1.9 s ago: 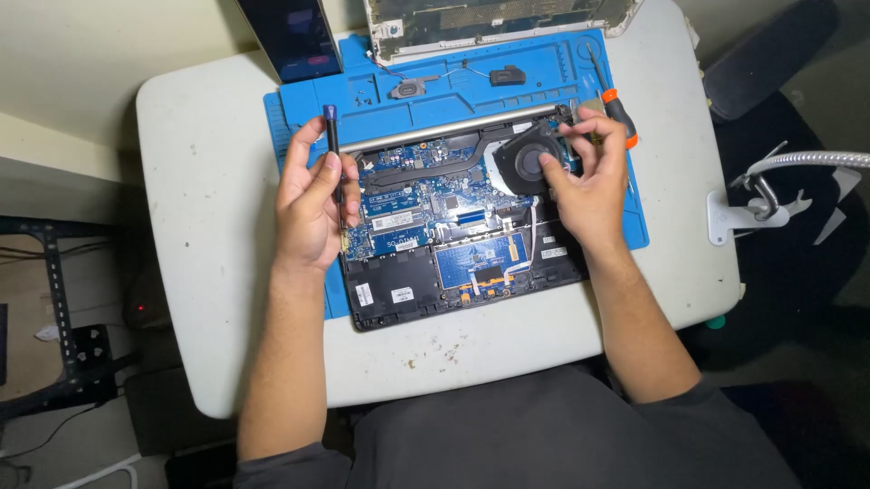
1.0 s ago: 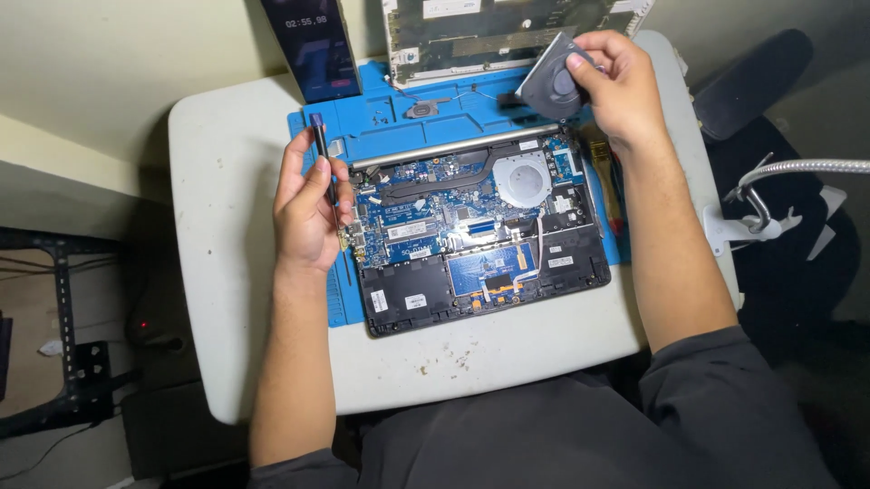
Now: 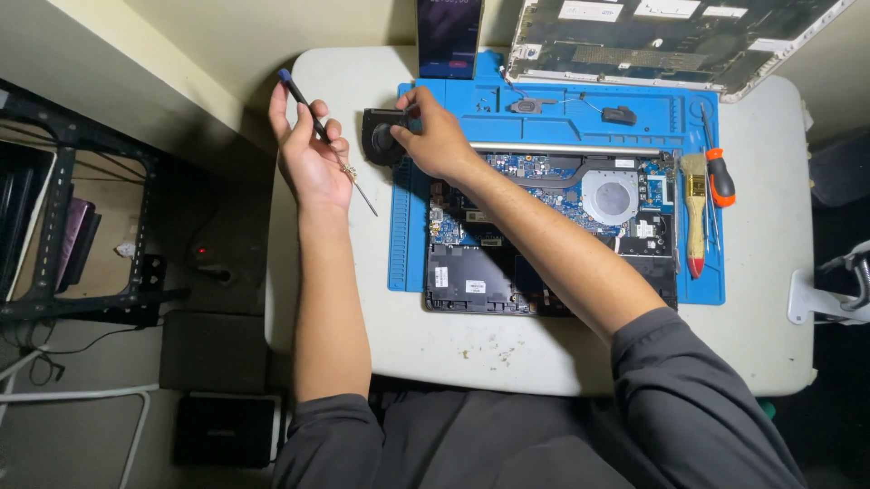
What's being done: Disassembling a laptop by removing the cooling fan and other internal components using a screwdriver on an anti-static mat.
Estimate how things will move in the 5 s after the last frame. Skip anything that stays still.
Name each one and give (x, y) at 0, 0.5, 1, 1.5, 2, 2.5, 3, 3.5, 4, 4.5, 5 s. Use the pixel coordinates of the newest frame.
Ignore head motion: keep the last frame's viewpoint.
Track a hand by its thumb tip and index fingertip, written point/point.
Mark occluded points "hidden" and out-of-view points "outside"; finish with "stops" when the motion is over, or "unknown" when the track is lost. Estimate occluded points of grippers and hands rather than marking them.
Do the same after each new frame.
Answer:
black laptop cooling fan: (386, 136) (372, 133) (376, 112) (377, 103) (372, 108) (376, 103) (382, 104) stops
heatsink with copper heat pipe: (546, 182) (546, 182) (546, 182) (546, 182) (546, 182) (546, 182) (546, 182) (546, 182) (547, 181) (546, 172) (585, 128)
black precision screwdriver with blue cap: (329, 143) (329, 142) (334, 142) (325, 140) (326, 144) (328, 144) (330, 144) (345, 146) (350, 147) (353, 148) (337, 147)
left hand: (302, 104)/(285, 80) (303, 105)/(282, 81) (310, 103)/(290, 81) (298, 105)/(280, 80) (299, 106)/(281, 82) (298, 102)/(278, 83) (300, 102)/(293, 83) (321, 104)/(323, 87) (326, 108)/(328, 92) (330, 109)/(329, 90) (316, 107)/(311, 91)
right hand: (396, 127)/(401, 111) (375, 173)/(387, 110) (379, 142)/(392, 93) (353, 174)/(358, 119) (369, 146)/(370, 136) (371, 133)/(376, 88) (371, 151)/(381, 103) (571, 181)/(572, 166) (573, 185)/(570, 179) (582, 175)/(576, 167) (605, 137)/(597, 133)

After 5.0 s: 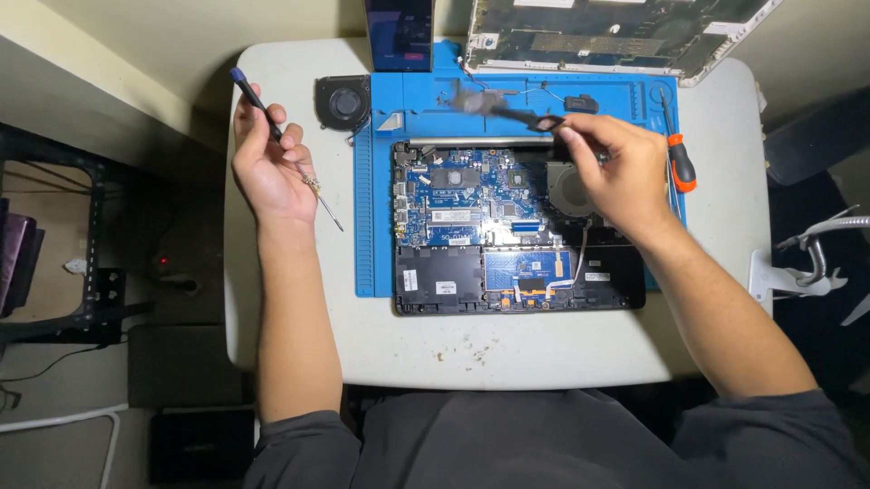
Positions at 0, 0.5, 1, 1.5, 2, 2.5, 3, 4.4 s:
heatsink with copper heat pipe: (544, 122) (333, 132) (307, 133) (305, 142) (305, 137) (299, 123) (298, 113) (301, 116)
black precision screwdriver with blue cap: (288, 149) (236, 152) (221, 154) (223, 154) (221, 154) (226, 154) (229, 152) (279, 153)
left hand: (260, 109)/(253, 90) (196, 118)/(194, 99) (172, 122)/(167, 101) (174, 121)/(171, 101) (173, 122)/(169, 100) (177, 119)/(172, 100) (184, 119)/(179, 100) (277, 156)/(281, 158)
right hand: (565, 129)/(557, 126) (349, 156)/(339, 158) (309, 153)/(306, 154) (311, 171)/(325, 162) (290, 233)/(285, 174) (277, 213)/(273, 160) (284, 208)/(280, 150) (452, 181)/(453, 159)

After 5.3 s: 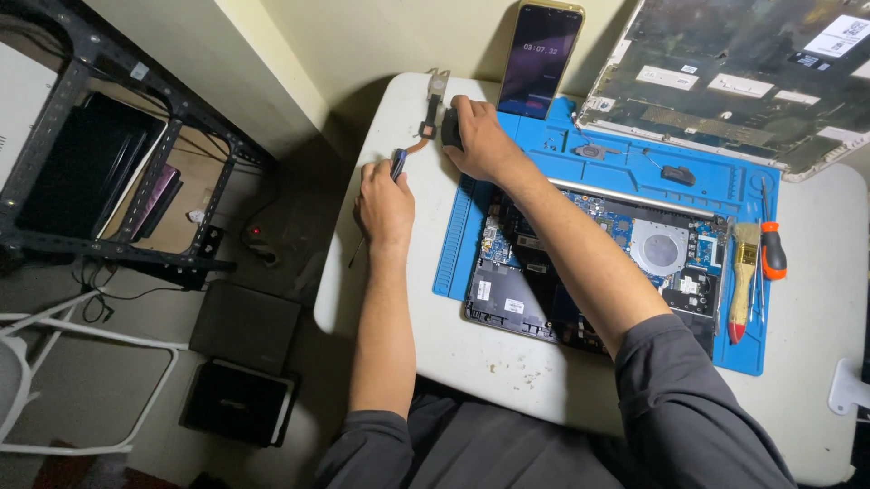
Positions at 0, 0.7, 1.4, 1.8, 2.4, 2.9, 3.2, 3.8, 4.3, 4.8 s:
black laptop cooling fan: (454, 128) (455, 125) (457, 127) (472, 125) stops
black precision screwdriver with blue cap: (393, 178) (406, 176) (402, 173) (446, 169) (491, 175) (464, 174) (466, 174) (491, 163) (502, 157) (533, 147)
left hand: (402, 177)/(391, 165) (414, 176)/(404, 166) (410, 174)/(399, 163) (445, 167)/(458, 156) (472, 134)/(481, 143) (439, 134)/(449, 141) (442, 134)/(452, 136) (478, 149)/(478, 150) (499, 147)/(503, 138) (532, 153)/(542, 118)
right hand: (447, 151)/(456, 107) (447, 149)/(457, 117) (442, 151)/(456, 102) (525, 309)/(528, 283) (677, 282)/(681, 267) (641, 279)/(644, 272) stops

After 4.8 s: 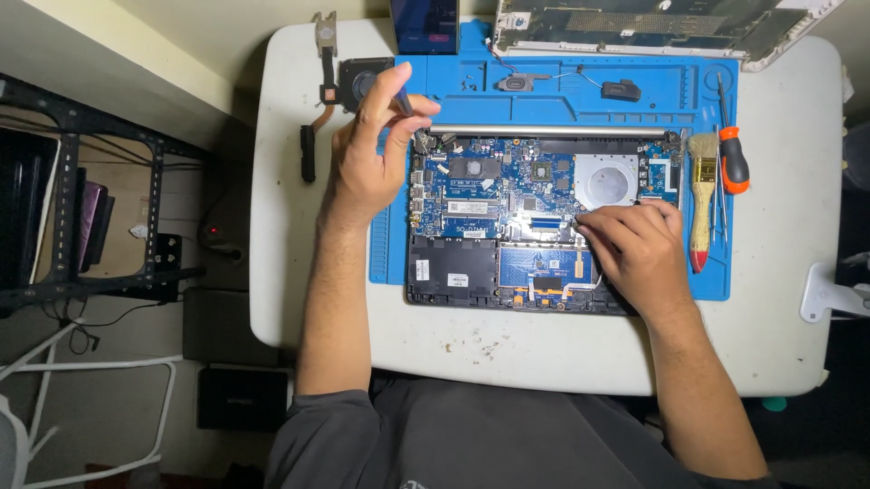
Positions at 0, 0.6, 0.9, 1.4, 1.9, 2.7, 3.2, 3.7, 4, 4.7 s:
black precision screwdriver with blue cap: (406, 109) (399, 115) (414, 118) (402, 105) (393, 116) (392, 119) (390, 117) (396, 118) (397, 118) (406, 116)
left hand: (413, 114)/(400, 72) (426, 116)/(387, 75) (423, 119)/(413, 84) (417, 102)/(396, 62) (424, 106)/(373, 71) (410, 119)/(375, 76) (398, 118)/(376, 76) (418, 116)/(387, 81) (412, 124)/(386, 78) (405, 124)/(400, 77)
right hand: (580, 229)/(583, 220) (578, 231)/(581, 224) (577, 232)/(582, 223) (577, 231)/(583, 223) (558, 221)/(565, 211) (489, 177)/(498, 174) (492, 178)/(498, 178) (512, 195)/(500, 178) (519, 213)/(520, 190) (532, 226)/(524, 205)

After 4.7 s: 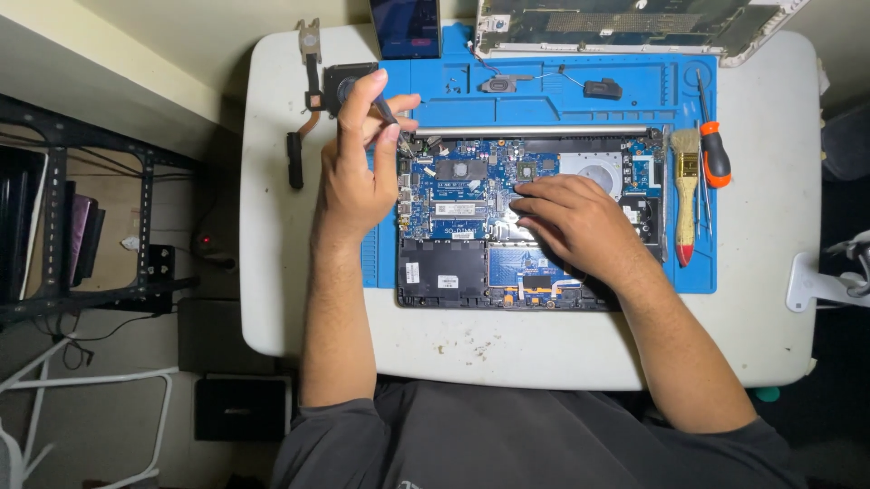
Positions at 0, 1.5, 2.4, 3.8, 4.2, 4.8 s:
black precision screwdriver with blue cap: (390, 120) (433, 159) (453, 164) (399, 174) (382, 176) (398, 173)
left hand: (390, 127)/(382, 81) (428, 137)/(357, 96) (463, 157)/(397, 102) (401, 182)/(400, 141) (399, 171)/(361, 152) (421, 180)/(384, 146)
right hand: (522, 225)/(513, 205) (511, 223)/(513, 208) (523, 206)/(529, 181) (522, 204)/(523, 191) (517, 201)/(519, 189) (691, 426)/(685, 412)

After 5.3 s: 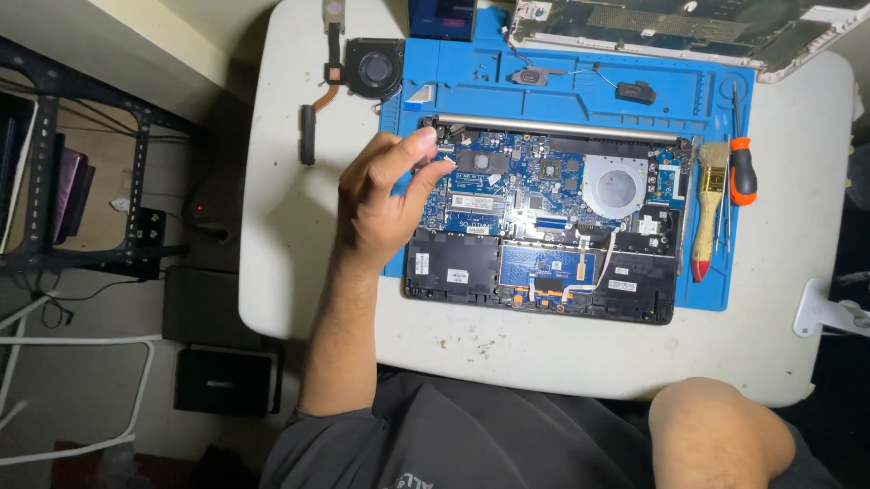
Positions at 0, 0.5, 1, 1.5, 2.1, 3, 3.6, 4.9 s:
black precision screwdriver with blue cap: (423, 162) (426, 163) (415, 165) (414, 161) (371, 148) (474, 189) (483, 194) (560, 163)
left hand: (446, 164)/(429, 126) (423, 167)/(429, 140) (414, 172)/(420, 134) (421, 167)/(410, 124) (378, 132)/(286, 96) (479, 177)/(419, 130) (497, 193)/(439, 142) (559, 154)/(529, 93)

